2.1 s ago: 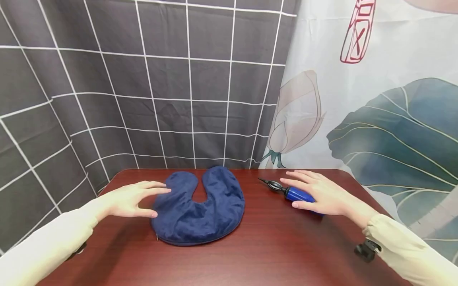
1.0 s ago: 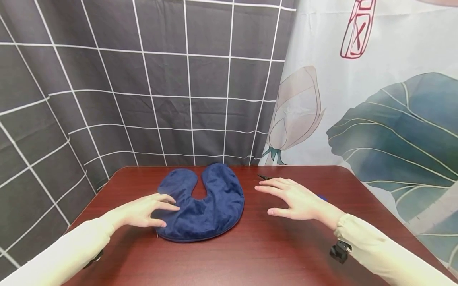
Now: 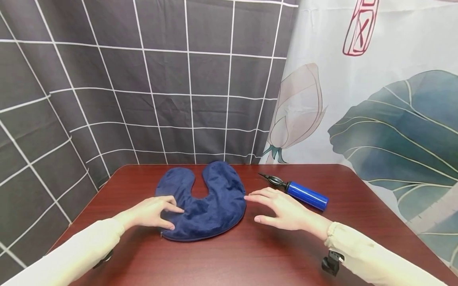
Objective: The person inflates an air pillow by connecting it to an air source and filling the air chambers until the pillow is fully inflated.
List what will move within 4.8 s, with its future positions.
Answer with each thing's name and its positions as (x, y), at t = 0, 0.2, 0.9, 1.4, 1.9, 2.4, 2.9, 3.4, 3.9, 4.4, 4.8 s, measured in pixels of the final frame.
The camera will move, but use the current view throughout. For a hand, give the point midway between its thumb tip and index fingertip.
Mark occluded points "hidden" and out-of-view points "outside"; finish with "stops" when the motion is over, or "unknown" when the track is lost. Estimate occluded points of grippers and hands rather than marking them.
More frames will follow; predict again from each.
navy blue U-shaped inflatable neck pillow: (203, 216) (205, 216) (212, 216) (219, 214) (226, 212) (232, 211) (234, 210) (238, 208) (243, 204) stops
left hand: (181, 222) (184, 223) (196, 225) (205, 225) (213, 226) (218, 227) (221, 228) (227, 227) (235, 223) (239, 221) (225, 227)
right hand: (253, 210) (253, 210) (251, 213) (254, 214) (257, 217) (260, 218) (263, 219) (260, 228) (257, 234) (255, 239) (253, 239)

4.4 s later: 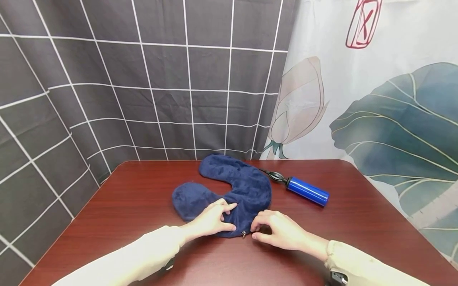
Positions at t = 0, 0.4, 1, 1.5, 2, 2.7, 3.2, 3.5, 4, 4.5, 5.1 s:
left hand: (239, 218) (225, 223) (222, 227) (221, 230) (220, 231) (220, 231) (220, 231) (220, 231) (232, 226) (248, 230) (242, 231)
right hand: (255, 236) (253, 235) (248, 235) (245, 233) (246, 233) (254, 231) (263, 225) (265, 222) (263, 222) stops

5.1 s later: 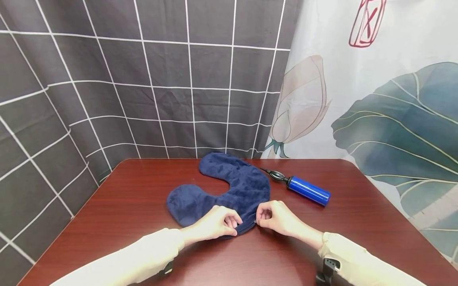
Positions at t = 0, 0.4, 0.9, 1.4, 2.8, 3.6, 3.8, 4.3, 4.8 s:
navy blue U-shaped inflatable neck pillow: (241, 200) (238, 202) (236, 204) (234, 204) (229, 206) stops
left hand: (242, 231) (235, 233) (228, 235) (226, 235) (209, 240) (208, 241) (208, 241) (210, 241) (212, 240)
right hand: (261, 223) (264, 220) (269, 212) (268, 210) (272, 196) (270, 192) (268, 192) (265, 192) (261, 197)

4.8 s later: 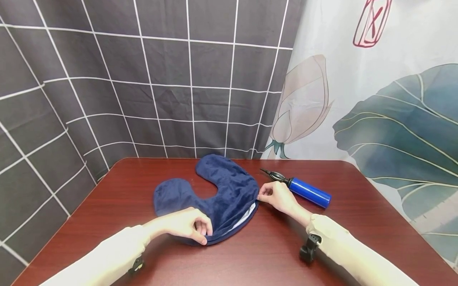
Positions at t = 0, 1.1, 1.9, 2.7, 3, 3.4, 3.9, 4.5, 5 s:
left hand: (211, 243) (235, 222) (235, 217) (221, 207) (220, 210) (219, 214) stops
right hand: (261, 198) (250, 209) (249, 211) (249, 214) (250, 217) (249, 219) (239, 212) stops

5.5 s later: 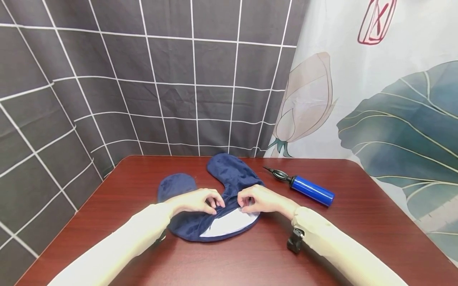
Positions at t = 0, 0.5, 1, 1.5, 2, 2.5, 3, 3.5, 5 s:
left hand: (222, 212) (222, 212) (222, 212) (222, 213) (222, 213) (222, 212) (221, 212) (231, 207) (238, 211)

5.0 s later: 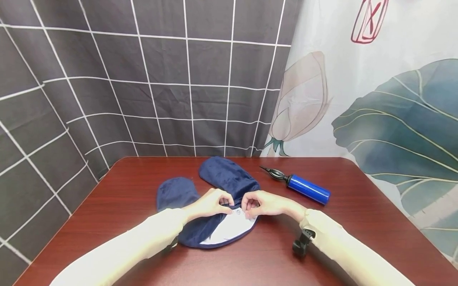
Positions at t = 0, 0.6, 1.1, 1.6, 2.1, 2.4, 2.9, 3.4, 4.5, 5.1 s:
blue hand air pump with black nozzle: (298, 184) (298, 184) (298, 184) (298, 184) (298, 184) (298, 184) (298, 184) (297, 183) (289, 198) (290, 214)
right hand: (247, 215) (262, 205) (269, 206) (274, 206) (278, 196) (286, 180) (291, 180) (293, 184) (282, 201) (284, 219)

